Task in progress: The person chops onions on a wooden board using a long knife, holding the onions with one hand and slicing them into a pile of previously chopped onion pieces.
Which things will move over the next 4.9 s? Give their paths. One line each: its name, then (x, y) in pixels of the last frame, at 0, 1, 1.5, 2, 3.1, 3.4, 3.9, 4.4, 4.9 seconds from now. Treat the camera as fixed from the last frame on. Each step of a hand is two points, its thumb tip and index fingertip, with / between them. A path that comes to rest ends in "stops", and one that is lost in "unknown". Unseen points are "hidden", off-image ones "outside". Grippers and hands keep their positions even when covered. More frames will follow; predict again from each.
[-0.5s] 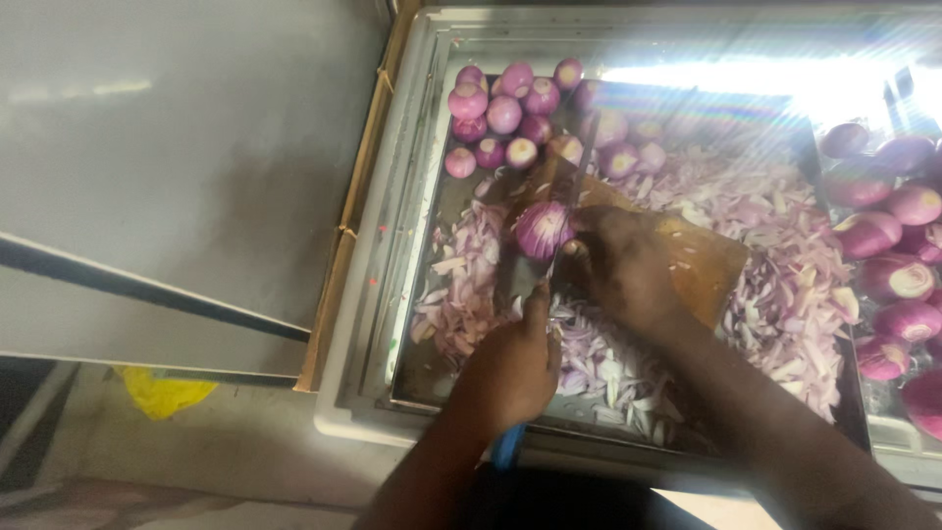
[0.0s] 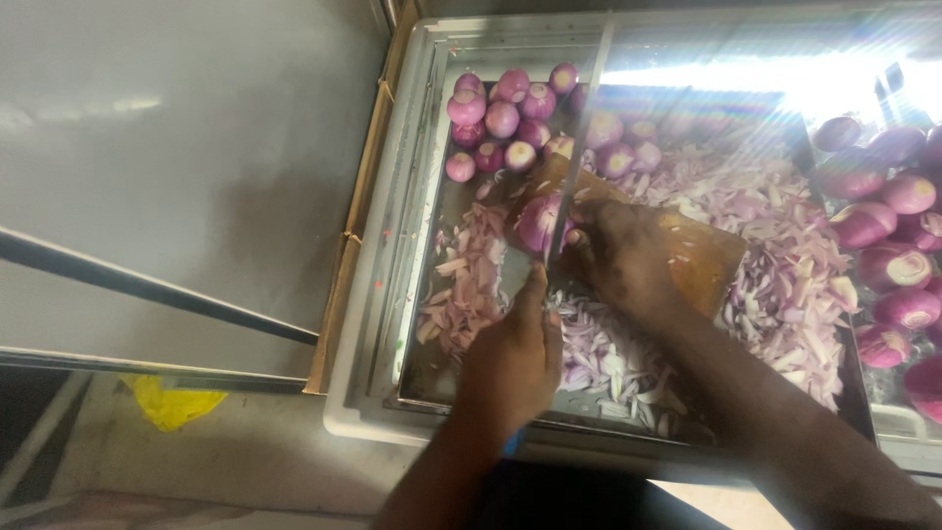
long knife with blue handle: (558, 236) (543, 247) (412, 275) (420, 269) (420, 269) (447, 277) (521, 287) (546, 290) (540, 298)
peeled red onion: (545, 225) (508, 286) (508, 286) hidden (511, 335) (570, 263) (579, 264) (572, 247) (566, 253)
wooden cutting board: (626, 241) (626, 241) (616, 247) (616, 267) stops
left hand: (557, 323)/(533, 267) (545, 336)/(524, 285) (449, 357)/(427, 325) (453, 351)/(429, 316) (451, 355)/(431, 321) (469, 357)/(462, 327) (524, 369)/(505, 323) (545, 366)/(531, 321) (536, 380)/(523, 345)
right hand: (571, 237)/(580, 210) (570, 243)/(579, 225) (530, 260)/(556, 198) (501, 338)/(468, 313) (523, 363)/(485, 307) (562, 299)/(569, 218) (571, 299)/(590, 235) (579, 280)/(587, 233) (571, 287)/(583, 223)

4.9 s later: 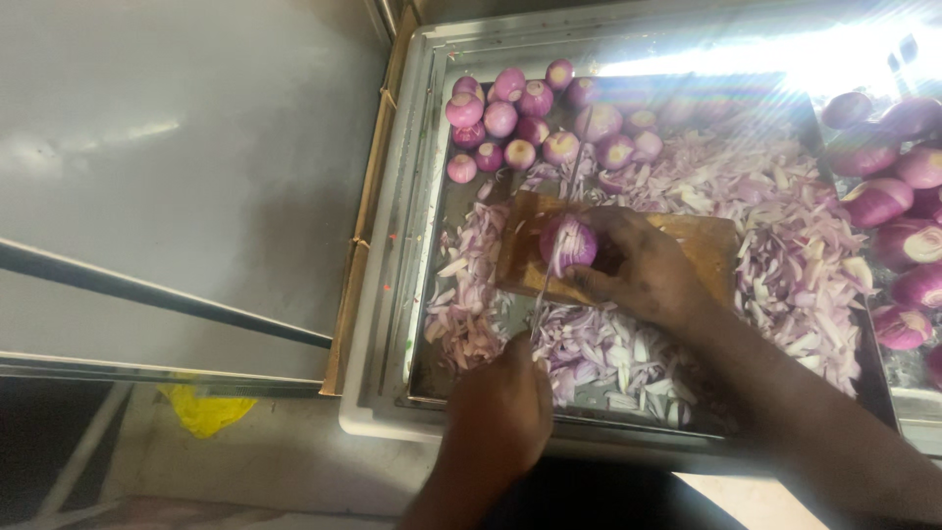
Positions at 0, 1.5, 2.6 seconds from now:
long knife with blue handle: (543, 290) (560, 286) (474, 344)
left hand: (542, 371)/(528, 338) (553, 332)/(545, 319) (498, 449)/(482, 402)
right hand: (574, 278)/(583, 214) (575, 279)/(585, 217) (657, 269)/(675, 267)

